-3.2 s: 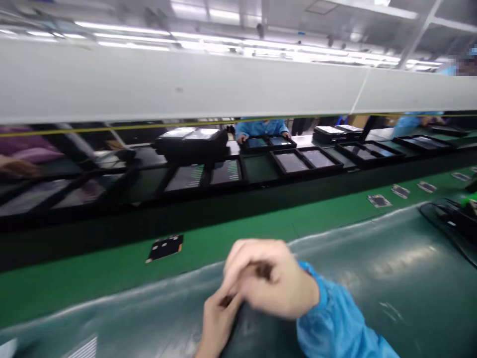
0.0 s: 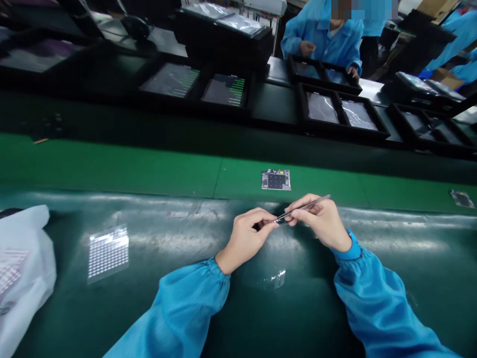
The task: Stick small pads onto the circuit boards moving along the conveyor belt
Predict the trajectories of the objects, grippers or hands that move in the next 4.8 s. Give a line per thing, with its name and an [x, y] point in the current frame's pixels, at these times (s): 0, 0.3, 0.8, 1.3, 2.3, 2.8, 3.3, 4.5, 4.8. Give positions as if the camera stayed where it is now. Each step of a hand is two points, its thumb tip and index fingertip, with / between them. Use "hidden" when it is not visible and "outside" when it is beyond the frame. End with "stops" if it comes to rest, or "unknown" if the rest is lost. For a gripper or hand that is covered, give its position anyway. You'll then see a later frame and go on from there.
metal tweezers: [303, 208] [303, 207] [306, 205] [296, 214] [311, 202] [304, 206] [304, 206] [340, 170] [340, 171]
right hand: [290, 212]/[291, 211] [290, 211]/[293, 211] [297, 208]/[293, 216] [282, 224]/[284, 232] [314, 192]/[295, 209] [292, 211]/[292, 212] [289, 213]/[291, 214] [328, 167]/[335, 170] [329, 169]/[335, 171]

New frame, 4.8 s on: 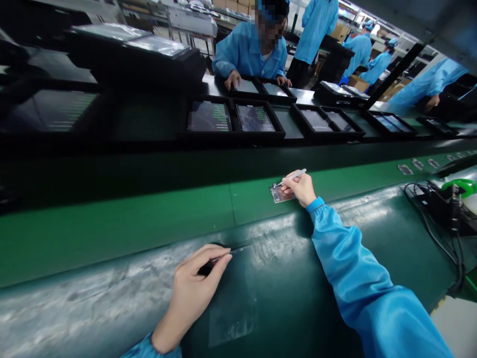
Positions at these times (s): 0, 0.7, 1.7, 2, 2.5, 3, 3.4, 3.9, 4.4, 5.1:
metal tweezers: [291, 178] [302, 180] [254, 243] [255, 243] [257, 244] [256, 245] [256, 245] [255, 243] [240, 200] [244, 188]
clear plastic pad backing sheet: [233, 297] [233, 297] [230, 301] [225, 304] [228, 302] [229, 303] [228, 306] [225, 306] [229, 316] [224, 315]
small circuit board: outside outside outside outside outside outside outside outside outside [119, 195]
left hand: [228, 255]/[230, 258] [228, 255]/[230, 257] [231, 256]/[234, 255] [232, 257]/[235, 250] [231, 255]/[234, 252] [231, 255]/[234, 256] [231, 257]/[234, 256] [231, 256]/[236, 257] [237, 262]/[242, 264] [236, 262]/[240, 262]
right hand: [280, 179]/[287, 179] [294, 180]/[290, 183] [236, 253]/[238, 254] [238, 252]/[239, 256] [240, 251]/[241, 255] [239, 252]/[238, 257] [238, 253]/[239, 258] [240, 254]/[241, 257] [225, 205]/[230, 211] [162, 199]/[165, 174]

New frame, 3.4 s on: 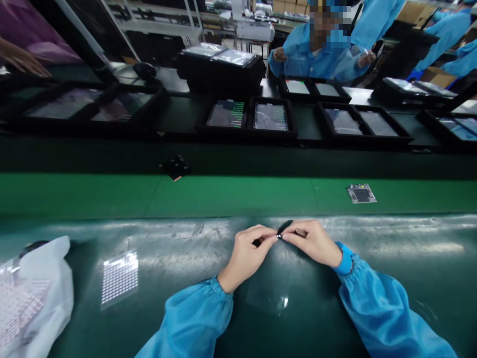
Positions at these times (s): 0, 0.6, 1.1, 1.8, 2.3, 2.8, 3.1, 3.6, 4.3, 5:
metal tweezers: [298, 233] [297, 231] [287, 190] [294, 179] [301, 170] [308, 219] [304, 221] [303, 220] [316, 176] [321, 180]
small circuit board: [176, 167] [176, 167] [176, 167] [209, 169] [284, 194] stops
left hand: [275, 237]/[278, 237] [276, 236]/[280, 238] [281, 243]/[285, 245] [279, 242]/[282, 244] [277, 237]/[280, 240] stops
right hand: [282, 235]/[281, 240] [283, 236]/[282, 241] [274, 192]/[276, 199] [226, 178]/[229, 159] [281, 168]/[277, 182] [293, 229]/[294, 224] [289, 230]/[291, 227] [288, 229]/[290, 227] [301, 180]/[308, 178] [307, 184]/[311, 183]

